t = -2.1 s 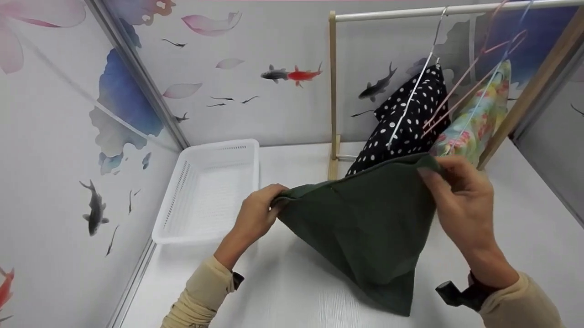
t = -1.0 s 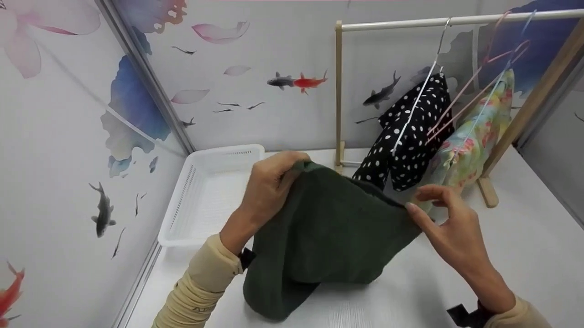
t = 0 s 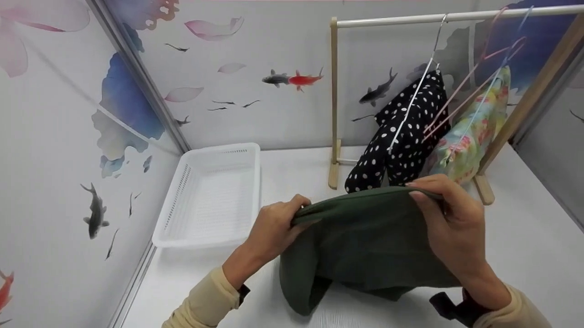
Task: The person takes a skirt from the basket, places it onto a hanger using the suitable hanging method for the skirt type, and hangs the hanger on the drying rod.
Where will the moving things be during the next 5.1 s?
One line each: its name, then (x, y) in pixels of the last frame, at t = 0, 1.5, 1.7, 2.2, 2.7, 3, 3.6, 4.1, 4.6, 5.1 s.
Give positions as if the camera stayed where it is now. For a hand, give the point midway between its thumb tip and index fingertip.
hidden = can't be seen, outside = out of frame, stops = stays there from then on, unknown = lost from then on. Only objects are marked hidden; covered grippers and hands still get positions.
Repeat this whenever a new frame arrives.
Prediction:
dark green skirt: (365, 241) (339, 230) (324, 243) (321, 230) (324, 221) (327, 226) (319, 221) stops
left hand: (317, 213) (222, 169) (245, 150) (269, 158) (262, 161) (285, 177) (317, 213) (317, 213) unknown
right hand: (413, 189) (459, 187) (412, 174) (370, 171) (383, 168) (375, 175) (355, 209) stops

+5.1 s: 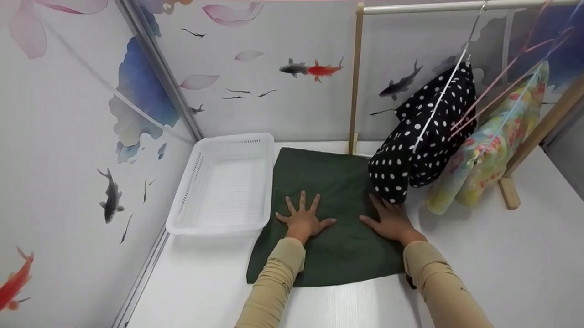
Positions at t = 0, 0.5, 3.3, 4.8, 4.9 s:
pink hanger: (506, 73) (506, 73) (521, 66) (514, 97) (518, 105)
right hand: (371, 206) (389, 216) (484, 126) (468, 171) (467, 177)

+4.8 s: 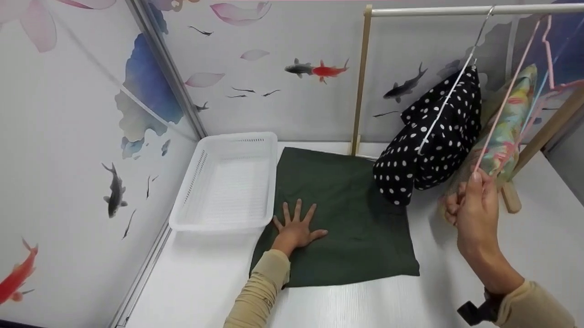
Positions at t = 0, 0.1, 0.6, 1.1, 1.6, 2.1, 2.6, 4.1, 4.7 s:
pink hanger: (520, 100) (524, 108) (479, 152) (403, 175) (400, 193) (410, 201) (413, 204) (410, 205) (405, 205)
right hand: (472, 174) (471, 179) (434, 207) (399, 229) (409, 240) (417, 246) (420, 252) (409, 257) (399, 253)

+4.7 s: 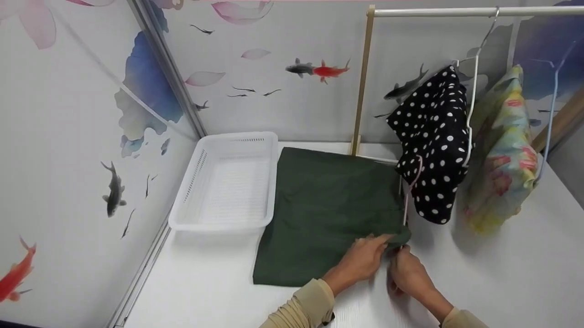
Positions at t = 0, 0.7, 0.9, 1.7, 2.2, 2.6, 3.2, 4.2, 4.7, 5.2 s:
pink hanger: (406, 206) (406, 210) (407, 210) (408, 212) (409, 214) (407, 213) (392, 213) (374, 214) (381, 213) (403, 207)
left hand: (395, 240) (399, 257) (399, 259) (370, 211) (369, 209) (367, 209) (371, 218) (373, 219) (368, 220) (364, 220)
right hand: (400, 254) (399, 269) (401, 270) unknown

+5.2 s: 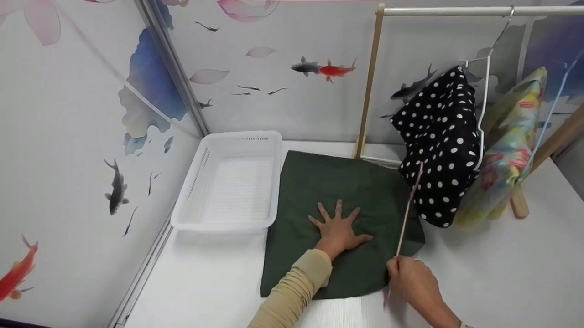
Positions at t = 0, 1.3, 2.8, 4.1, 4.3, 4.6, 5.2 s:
dark green skirt: (339, 224) hidden hidden (354, 228) stops
pink hanger: (408, 210) (389, 207) (379, 203) (359, 199) (352, 205) (351, 200) (360, 181)
right hand: (397, 270) (392, 258) (381, 255) (358, 251) (353, 256) (351, 251) (366, 238)

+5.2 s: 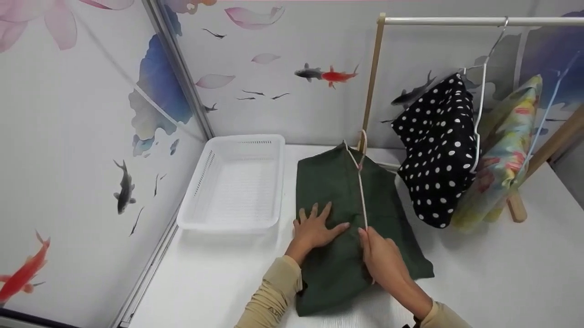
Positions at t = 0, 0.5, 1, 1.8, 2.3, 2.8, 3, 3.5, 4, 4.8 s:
dark green skirt: (356, 228) (379, 229) (387, 242) (362, 226) (367, 230) (365, 232) (366, 230) (380, 207) (413, 193) (403, 148)
pink hanger: (361, 182) (373, 161) (372, 157) (361, 167) (363, 154) (365, 156) (363, 151) (402, 120) (447, 98) (438, 73)
right hand: (366, 238) (417, 228) (450, 197) (438, 196) (443, 199) (447, 205) (444, 204) (457, 199) (479, 188) (445, 140)

